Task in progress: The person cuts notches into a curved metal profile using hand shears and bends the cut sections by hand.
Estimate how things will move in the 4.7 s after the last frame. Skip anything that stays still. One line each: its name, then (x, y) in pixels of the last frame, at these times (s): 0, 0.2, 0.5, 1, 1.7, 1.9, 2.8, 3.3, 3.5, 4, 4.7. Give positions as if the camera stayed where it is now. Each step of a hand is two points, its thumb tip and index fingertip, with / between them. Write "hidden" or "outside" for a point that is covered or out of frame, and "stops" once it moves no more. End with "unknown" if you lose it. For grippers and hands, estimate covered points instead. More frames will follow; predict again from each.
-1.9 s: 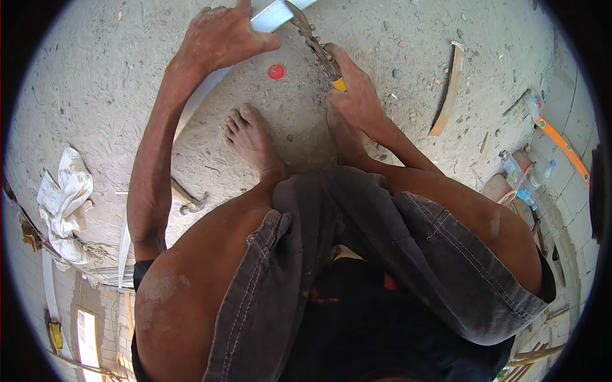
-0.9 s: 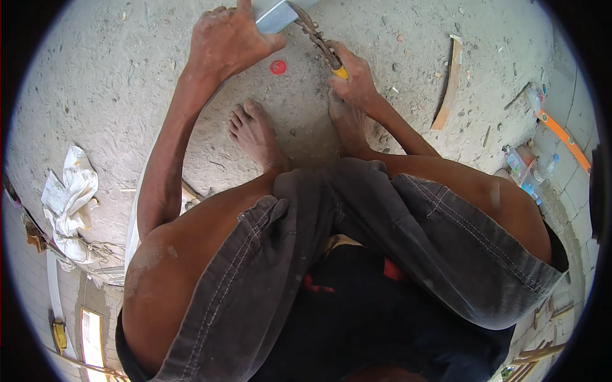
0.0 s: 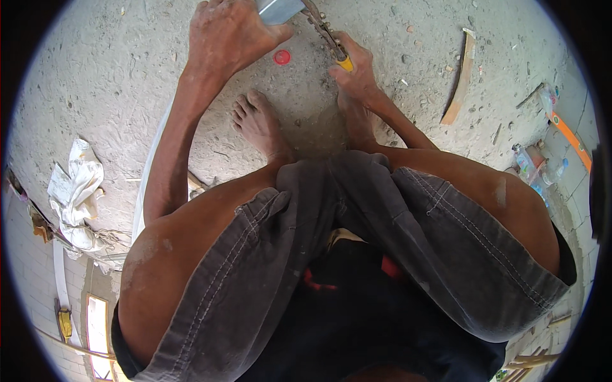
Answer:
yellow-handled metal shears: (328, 38) (325, 33) (326, 36) (326, 34) (334, 38) (333, 30) (324, 26) (322, 24) (322, 29) (296, 27) (304, 32)
long silver metal channel profile: (271, 12) (267, 7) (170, 118) (259, 3) (161, 97) (162, 90) (172, 79) (174, 77) (175, 76) (175, 78) (167, 91)
left hand: (272, 25)/(236, 8) (273, 23)/(235, 1) (274, 28)/(239, 4) (265, 27)/(235, 1) (249, 6)/outside (255, 10)/outside outside/(243, 12) outside/(249, 5) outside/(251, 5) outside/(253, 4) (255, 20)/outside
right hand: (328, 65)/(328, 36) (326, 61)/(328, 32) (331, 67)/(332, 34) (340, 71)/(340, 39) (359, 73)/(344, 64) (361, 69)/(348, 62) (359, 60)/(347, 53) (372, 49)/(353, 47) (366, 53)/(352, 54) (329, 41)/(325, 44) (334, 58)/(328, 52)

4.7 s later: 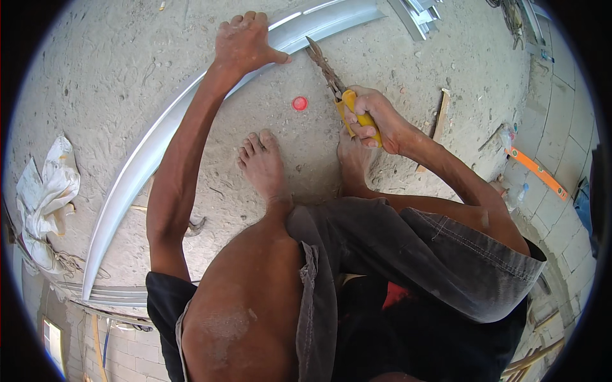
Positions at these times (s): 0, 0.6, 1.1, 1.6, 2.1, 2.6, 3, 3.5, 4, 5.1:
yellow-handled metal shears: (337, 84) (343, 86) (352, 99) (348, 99) (343, 92) (355, 93) (345, 88) (341, 90) (342, 96) (343, 97)
long silver metal channel profile: (182, 107) (227, 89) (234, 93) (233, 94) (241, 107) (266, 87) (262, 83) (248, 100) (254, 119) (262, 125)
left hand: (285, 62)/(263, 25) (287, 59)/(272, 35) (308, 83)/(279, 42) (294, 84)/(270, 29) (303, 92)/(290, 44) (316, 87)/(304, 40) (312, 85)/(301, 36) (300, 92)/(292, 41) (310, 106)/(299, 51) (319, 110)/(308, 56)
right hand: (359, 111)/(351, 106) (360, 119)/(350, 111) (371, 141)/(354, 108) (366, 135)/(349, 103) (351, 126)/(356, 99) (363, 126)/(368, 103) (351, 125)/(361, 99) (348, 120)/(359, 87) (346, 120)/(352, 86) (344, 117)/(350, 87)

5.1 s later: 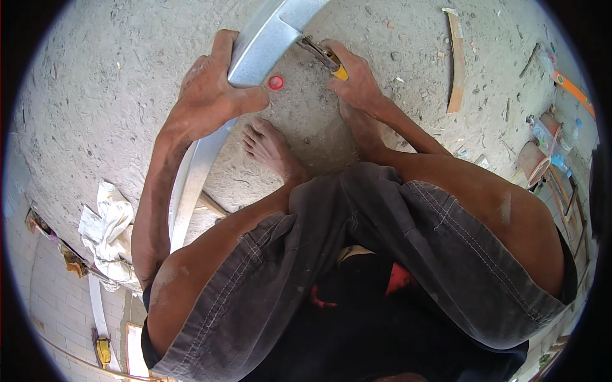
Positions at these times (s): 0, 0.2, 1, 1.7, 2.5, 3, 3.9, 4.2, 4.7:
yellow-handled metal shears: (323, 57) (328, 58) (330, 61) (326, 61) (375, 55) (436, 97) stops
long silver metal channel profile: (218, 137) (222, 142) (227, 156) (234, 140) (237, 37) (273, 121) (300, 146) (243, 174) (267, 144)
left hand: (264, 99)/(241, 47) (267, 104)/(246, 48) (274, 111)/(247, 52) (277, 104)/(254, 47) (237, 81)/(218, 30) (239, 152)/(270, 117) (253, 167)/(297, 125) (213, 198)/(270, 140) (209, 214)/(252, 149)
right hand: (331, 79)/(324, 44) (330, 75)/(325, 46) (328, 80)/(325, 45) (326, 74)/(326, 46) (390, 95)/(392, 62) (477, 48)/outside (483, 32)/outside unknown

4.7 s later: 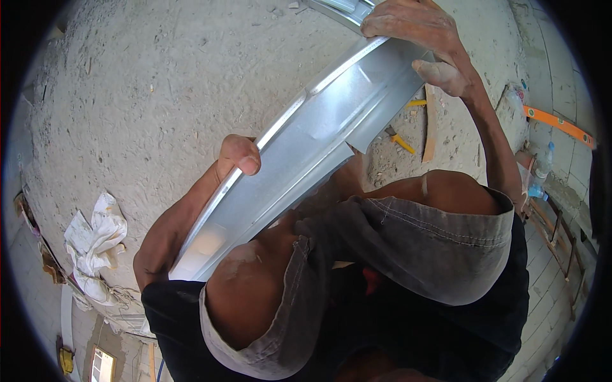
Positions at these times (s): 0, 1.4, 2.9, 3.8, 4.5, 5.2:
yellow-handled metal shears: (396, 134) (393, 120) (370, 138) (341, 125) (323, 113) (317, 115)
long silver metal channel profile: (282, 162) (202, 150) (238, 140) (244, 167) (243, 164) (247, 173)
left hand: (226, 214)/(260, 179) (164, 182)/(214, 137) (237, 161)/(250, 131) (267, 154)/(261, 116) (274, 150)/(263, 114) (274, 155)/(256, 117)
right hand: (426, 84)/(388, 32) (411, 121)/(406, 95) (399, 170)/(385, 154) (367, 154)/(353, 144) (332, 134)/(331, 116) (326, 133)/(325, 107)

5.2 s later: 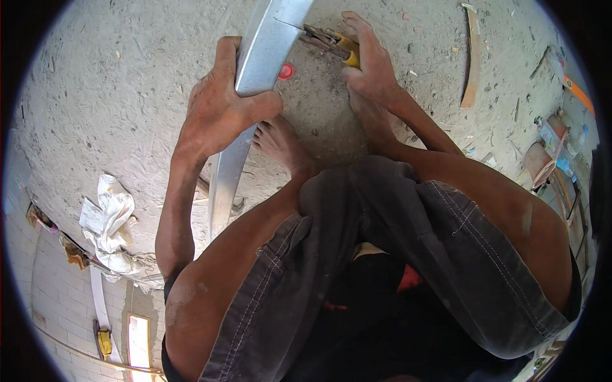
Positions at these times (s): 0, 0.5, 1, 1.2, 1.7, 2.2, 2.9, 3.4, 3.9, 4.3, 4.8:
yellow-handled metal shears: (331, 44) (338, 43) (332, 43) (337, 46) (330, 48) (334, 36) (418, 38) (415, 46) stops
long silver metal channel profile: (244, 134) (268, 94) (262, 100) (273, 96) (267, 105) (256, 67) (216, 61) (216, 116) (219, 170) (223, 178) (262, 156)
left hand: (275, 106)/(246, 57) (288, 110)/(250, 51) (286, 119)/(255, 55) (290, 110)/(250, 51) (283, 120)/(249, 58) (276, 97)/(249, 42) (209, 99)/(200, 51) (130, 183)/(279, 85) (157, 163)/(311, 101) (252, 245)/(240, 148) (299, 257)/(229, 127)
right hand: (346, 65)/(341, 34) (342, 64)/(333, 29) (340, 65)/(326, 31) (339, 64)/(332, 28) (331, 68)/(325, 33) (348, 61)/(343, 35) (421, 73)/(417, 54) unknown

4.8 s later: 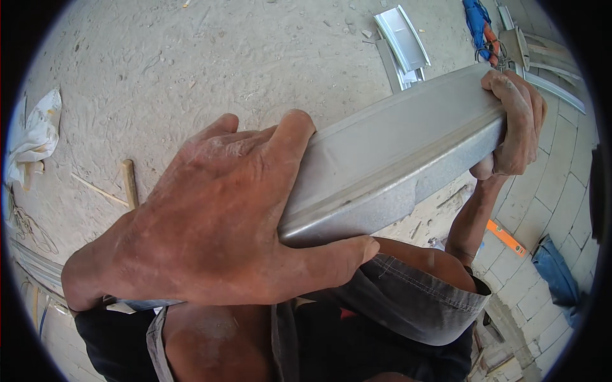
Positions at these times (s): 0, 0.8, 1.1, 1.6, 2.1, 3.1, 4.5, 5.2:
long silver metal channel profile: (335, 181) (238, 155) (222, 136) (200, 149) (199, 153) (177, 166) (227, 158) (247, 117)
left hand: (333, 256)/(294, 150) (279, 153)/(274, 121) (269, 121)/(249, 97) (287, 91)/(265, 74) (299, 85)/(279, 80) (243, 137)/(230, 105) (242, 121)/(267, 106) (256, 144)/(243, 63)
right hand: (455, 131)/(485, 82) (414, 91)/(411, 53) (369, 23)/(367, 12) (355, 28)/(350, 34) (351, 48)/(359, 50) (408, 48)/(382, 33) (526, 187)/(503, 117) (376, 141)/(390, 79)

